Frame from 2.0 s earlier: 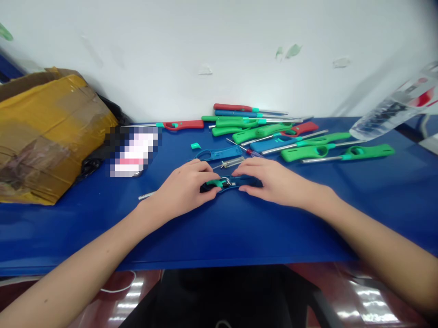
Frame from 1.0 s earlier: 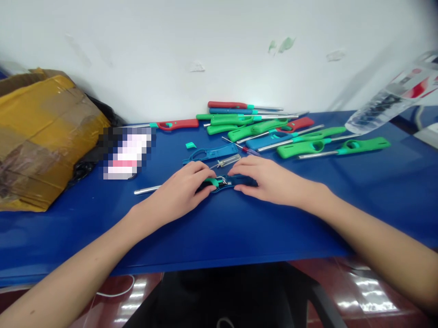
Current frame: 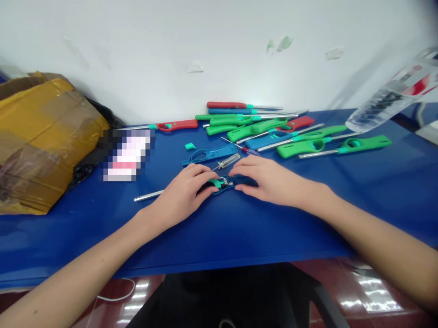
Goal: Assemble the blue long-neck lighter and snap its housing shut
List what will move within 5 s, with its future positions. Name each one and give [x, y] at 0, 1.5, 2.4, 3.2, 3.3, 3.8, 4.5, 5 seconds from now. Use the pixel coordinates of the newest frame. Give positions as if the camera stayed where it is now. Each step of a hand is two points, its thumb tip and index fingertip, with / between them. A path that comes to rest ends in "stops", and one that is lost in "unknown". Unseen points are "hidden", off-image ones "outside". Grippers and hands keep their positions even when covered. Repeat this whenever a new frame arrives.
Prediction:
left hand: [217, 188]/[220, 180] [207, 178]/[210, 179] [209, 180]/[213, 181] [205, 178]/[207, 181] [205, 177]/[207, 180] [204, 178]/[207, 181] [202, 178]/[209, 173] [210, 196]/[220, 186]

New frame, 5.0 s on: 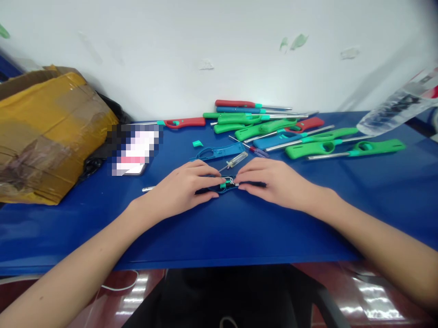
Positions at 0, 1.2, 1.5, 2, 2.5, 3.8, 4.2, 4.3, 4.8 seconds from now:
left hand: [217, 194]/[227, 184] [223, 194]/[229, 185] [224, 194]/[229, 184] [222, 194]/[225, 186] [221, 196]/[227, 185] [218, 176]/[223, 182] [217, 179]/[223, 181] [218, 179]/[222, 181] [217, 183]/[223, 184]
right hand: [242, 185]/[234, 185] [241, 186]/[234, 190] [242, 190]/[234, 190] [243, 188]/[235, 187] [242, 189]/[237, 191] [237, 191]/[229, 174] stops

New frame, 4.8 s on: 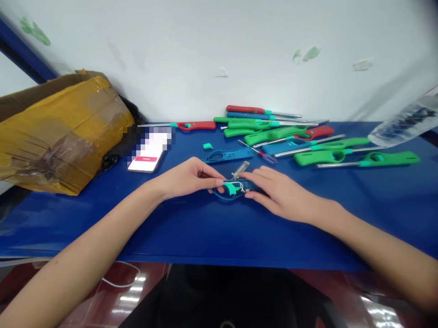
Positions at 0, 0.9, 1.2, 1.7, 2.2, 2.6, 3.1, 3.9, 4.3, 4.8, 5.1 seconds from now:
left hand: [227, 184]/[232, 185] [222, 197]/[227, 185] [223, 198]/[225, 189] [233, 203]/[228, 187] [231, 200]/[229, 189] [232, 200]/[229, 189] [232, 200]/[228, 189] [232, 200]/[229, 187] [232, 200]/[229, 187] [228, 198]/[229, 184] [227, 197]/[227, 182]
right hand: [246, 193]/[236, 177] [247, 191]/[238, 173] [246, 193]/[238, 181] [233, 194]/[228, 188] [236, 193]/[229, 189] [235, 191]/[232, 188] [235, 187]/[231, 186] [237, 186]/[232, 189] [236, 188]/[232, 191] [253, 184]/[239, 178] [249, 192]/[236, 185]

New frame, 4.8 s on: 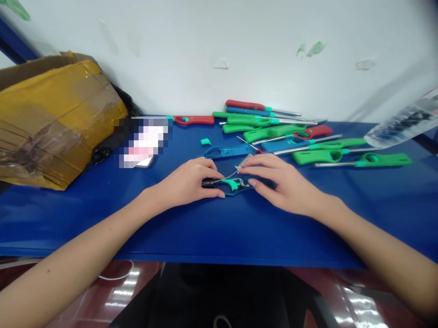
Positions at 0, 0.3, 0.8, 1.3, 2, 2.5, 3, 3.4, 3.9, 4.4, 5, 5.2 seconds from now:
blue long-neck lighter body: [231, 185] [231, 185] [233, 185] [231, 185] [230, 183] [229, 178] [231, 168] [230, 163] stops
clear lighter fuel tank: [245, 161] [245, 161] [245, 161] [245, 161] [245, 161] [245, 161] [245, 161] [245, 161] [245, 161] [256, 155] [251, 156] [251, 155]
left hand: [226, 196]/[227, 181] [225, 194]/[225, 179] [224, 194]/[226, 179] [224, 193]/[225, 178] [208, 182]/[211, 182] [210, 175]/[215, 172] [213, 166]/[215, 165] [212, 162]/[215, 159] [213, 162]/[219, 161] [221, 151]/[223, 151] [227, 174]/[226, 159] [226, 171]/[226, 155]
right hand: [252, 182]/[238, 175] [247, 189]/[234, 182] [251, 190]/[236, 176] [248, 195]/[232, 182] [245, 193]/[233, 179] [245, 186]/[235, 175] [254, 174]/[249, 167] [250, 170]/[246, 165] [256, 144]/[252, 142] [250, 157]/[248, 152] [251, 155]/[249, 155] [250, 156]/[249, 157]

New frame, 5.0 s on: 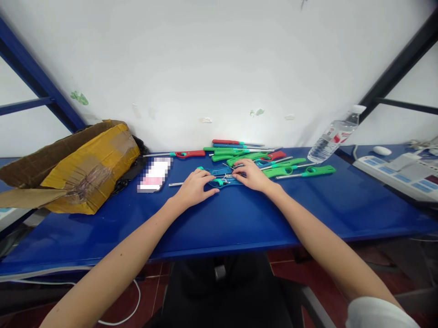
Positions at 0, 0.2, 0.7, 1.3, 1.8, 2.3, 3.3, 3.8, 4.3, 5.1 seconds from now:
right hand: [234, 175]/[232, 176] [233, 176]/[233, 177] [236, 175]/[234, 177] [234, 184]/[232, 182] [235, 179]/[228, 180] [234, 180]/[230, 181] [236, 181]/[230, 183] [244, 174]/[236, 173] [243, 179]/[234, 182] [231, 188]/[226, 183]

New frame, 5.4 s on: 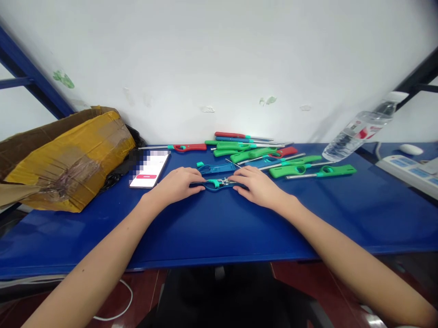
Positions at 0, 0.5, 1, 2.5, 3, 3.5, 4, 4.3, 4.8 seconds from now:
blue lighter housing cover: [219, 168] [219, 168] [219, 168] [216, 171] [219, 169] [224, 176] [224, 186] [228, 181] [226, 172]
left hand: [204, 188]/[207, 184] [206, 187]/[208, 184] [209, 187]/[211, 177] [196, 166]/[197, 163] [206, 173]/[209, 172] [205, 177]/[211, 173] [204, 180]/[205, 174] [219, 191]/[223, 175] [219, 181]/[218, 167]
right hand: [235, 187]/[228, 181] [235, 186]/[227, 182] [235, 185]/[228, 177] [221, 172]/[220, 169] [234, 170]/[225, 165] [228, 185]/[222, 171] [228, 181]/[223, 182] [226, 170]/[224, 176] [227, 180]/[218, 165]

